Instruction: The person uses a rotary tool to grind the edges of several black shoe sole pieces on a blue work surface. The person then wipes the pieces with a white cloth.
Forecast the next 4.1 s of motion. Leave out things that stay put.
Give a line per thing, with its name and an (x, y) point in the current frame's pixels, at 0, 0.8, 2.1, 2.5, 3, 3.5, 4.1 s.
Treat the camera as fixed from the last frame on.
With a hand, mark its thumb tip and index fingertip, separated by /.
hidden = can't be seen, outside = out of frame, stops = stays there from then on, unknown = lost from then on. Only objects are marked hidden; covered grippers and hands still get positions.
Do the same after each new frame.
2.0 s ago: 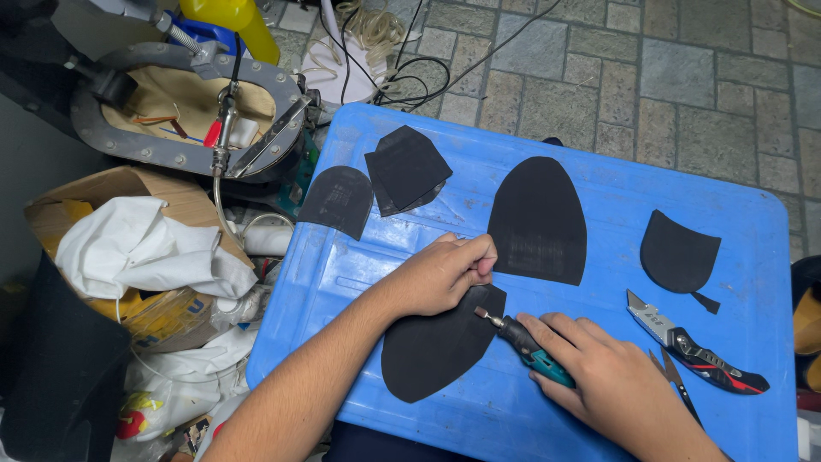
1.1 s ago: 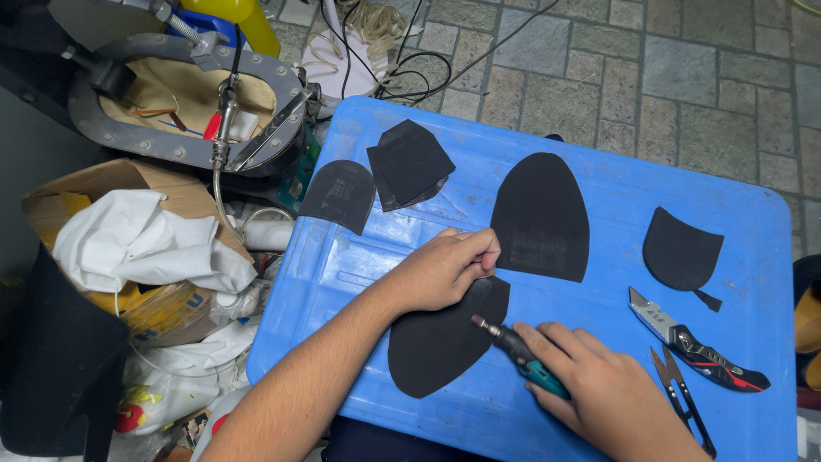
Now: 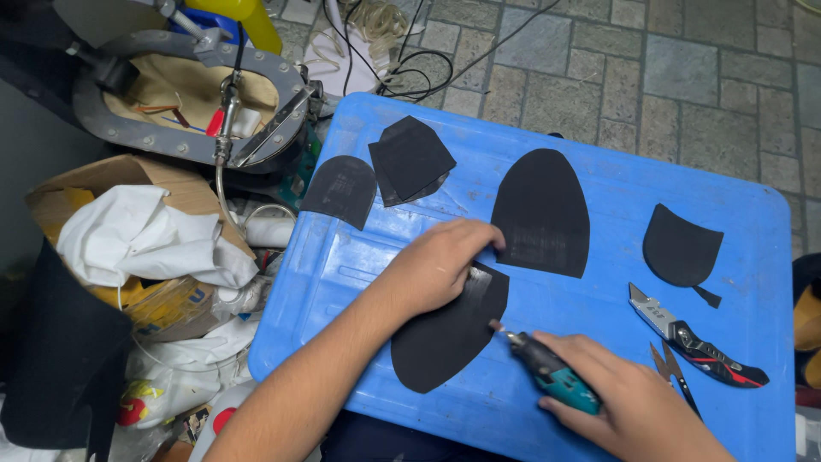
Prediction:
teal rotary tool: (554, 377) (589, 387) (551, 350) (540, 365) (543, 365) (533, 381) (541, 376)
black half-sole piece: (446, 334) (420, 297) (439, 314) stops
left hand: (478, 254)/(489, 242) (443, 291)/(459, 249) (482, 281)/(486, 278) stops
right hand: (547, 411)/(533, 337) (561, 417)/(553, 339) (543, 377)/(528, 309) (539, 393)/(517, 326) (544, 395)/(522, 327) (531, 408)/(513, 343) (546, 407)/(525, 342)

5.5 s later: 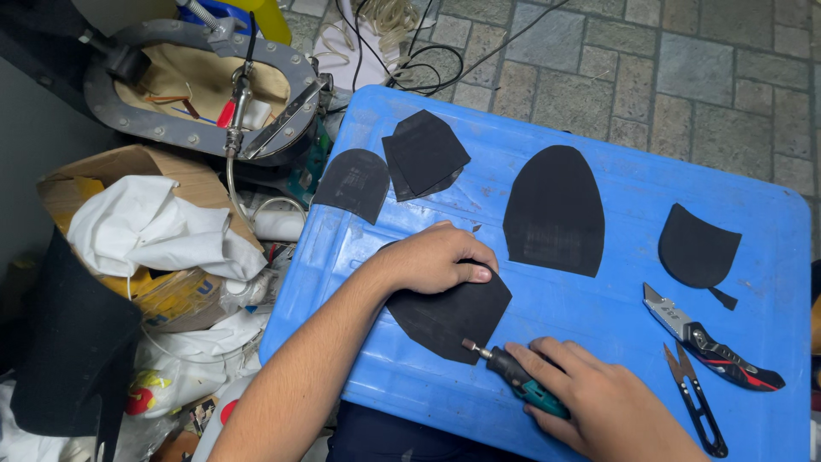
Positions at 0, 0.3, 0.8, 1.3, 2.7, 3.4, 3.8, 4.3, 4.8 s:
teal rotary tool: (530, 386) (530, 387) (537, 393) (542, 389) (622, 322) (623, 340) (603, 335) (615, 335) (603, 337)
black half-sole piece: (446, 309) (445, 311) (445, 310) (447, 311) (444, 293) (444, 293) (444, 293) (446, 307) (458, 297)
left hand: (490, 279)/(496, 276) (491, 279)/(495, 276) (490, 279)/(496, 274) (491, 279)/(497, 274) (610, 428)/(579, 345) outside (431, 432)/(401, 416) (429, 251)/(440, 228) (460, 243)/(466, 227)
right hand: (532, 408)/(512, 344) (532, 410)/(515, 348) (540, 415)/(522, 349) (541, 411)/(525, 347) (634, 276)/(610, 266) (679, 291)/(657, 268) (611, 291)/(635, 269) (624, 300)/(643, 261) (604, 297)/(706, 258)

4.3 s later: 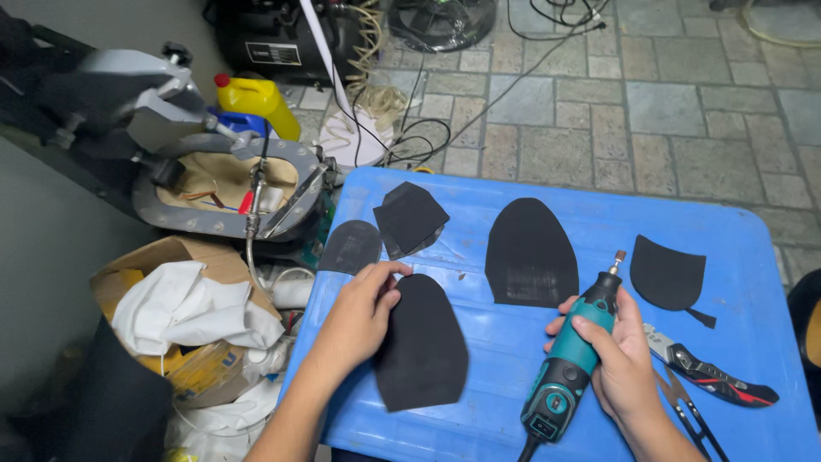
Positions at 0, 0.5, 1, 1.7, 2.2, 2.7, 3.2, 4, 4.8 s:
teal rotary tool: (573, 357) (564, 360) (556, 377) stops
black half-sole piece: (421, 346) (422, 336) (386, 326) stops
dark grey heel piece: (351, 246) (351, 246) (351, 246) (447, 255) (487, 279) (495, 274) (502, 269) stops
black heel piece: (667, 273) (667, 273) (667, 273) (640, 275) (627, 248) (524, 295) (534, 282) (492, 319) (514, 275)
left hand: (397, 295)/(405, 273) (424, 285)/(428, 270) (366, 261)/(304, 226) (416, 241)/(465, 246) (487, 283)/(484, 247) (500, 292)/(510, 252) (511, 307)/(508, 251) (502, 295)/(484, 243) (488, 279)/(490, 245)
right hand: (581, 322)/(596, 284) (565, 322)/(648, 276) (549, 339)/(623, 284) (644, 300)/(638, 250) (642, 288)/(627, 266) (566, 309)/(555, 265) (565, 293)/(570, 251) (532, 344)/(516, 298) (548, 312)/(550, 268)

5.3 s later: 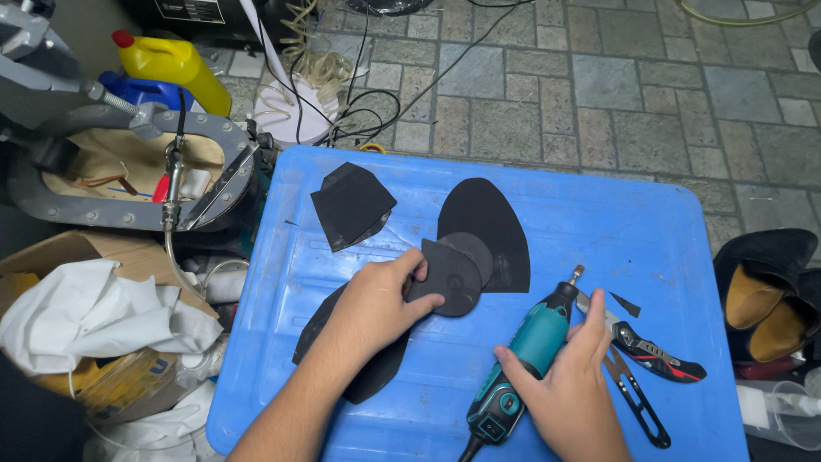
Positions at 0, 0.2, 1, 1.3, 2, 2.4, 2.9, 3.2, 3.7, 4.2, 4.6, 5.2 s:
teal rotary tool: (526, 359) (546, 358) (569, 300) (590, 325) (552, 371) (540, 366) (533, 367) (533, 367) (528, 374) stops
black heel piece: (448, 278) (455, 287) (444, 273) (451, 284) (441, 326) (445, 333) stops
left hand: (437, 306)/(418, 280) (454, 316)/(437, 285) (506, 387)/(486, 324) (469, 316)/(414, 252) (451, 274)/(439, 301) (453, 280)/(449, 302) (456, 286)/(446, 308) (455, 286)/(451, 305) (456, 285)/(439, 314) (454, 284)/(442, 311) (455, 287)/(446, 310) (452, 284)/(435, 314)
right hand: (504, 353)/(602, 298) (523, 362)/(554, 300) (583, 269)/(582, 250) (585, 297)/(585, 260) (536, 402)/(544, 340) (524, 394)/(533, 329) (520, 395)/(531, 329) (519, 397)/(533, 327) (514, 402)/(524, 331) stops

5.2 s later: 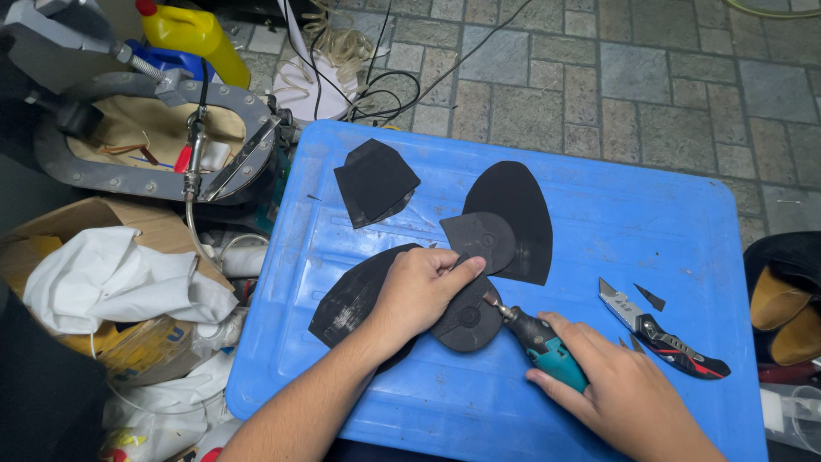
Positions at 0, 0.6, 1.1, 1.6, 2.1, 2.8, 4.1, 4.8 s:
teal rotary tool: (549, 353) (545, 357) (566, 359) (558, 365) (547, 369) (543, 364) (538, 370) (546, 362)
black heel piece: (466, 314) (467, 311) (449, 303) (467, 293) (469, 303) stops
left hand: (479, 262)/(459, 291) (477, 258)/(457, 292) (459, 291)/(457, 267) (478, 271)/(479, 267) (488, 271)/(482, 273) (485, 271)/(478, 277) (487, 271)/(476, 280) (482, 265)/(475, 274)
right hand: (533, 381)/(545, 314) (525, 381)/(541, 313) (551, 389)/(556, 326) (541, 394)/(545, 329) (536, 399)/(539, 339) (531, 394)/(534, 332) (522, 397)/(530, 337) (529, 386)/(540, 323)

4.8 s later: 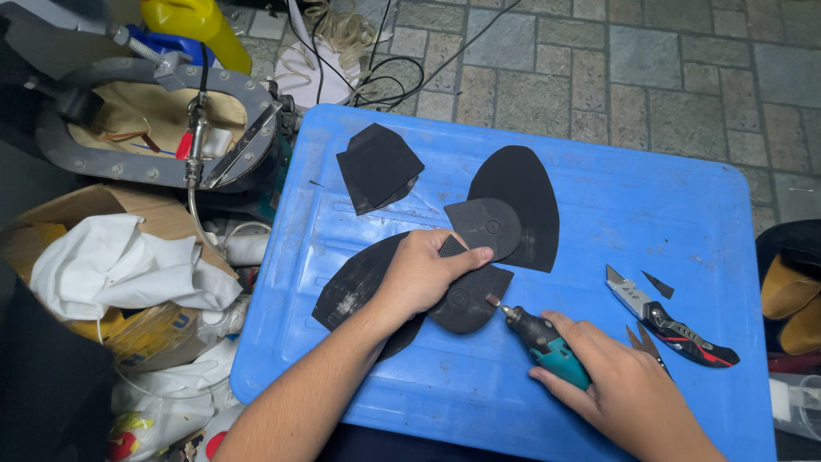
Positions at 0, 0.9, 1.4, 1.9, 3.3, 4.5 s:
teal rotary tool: (550, 352) (535, 367) (542, 356) (546, 352) (590, 348) (554, 344)
left hand: (486, 254)/(479, 263) (478, 242)/(472, 257) (476, 238)/(471, 252) (479, 237)/(472, 252) (475, 269)/(463, 263) (486, 251)/(463, 256)
right hand: (533, 376)/(545, 312) (514, 393)/(524, 327) (521, 379)/(540, 313) (528, 378)/(542, 312) (566, 375)/(587, 316) (532, 367)/(549, 303)

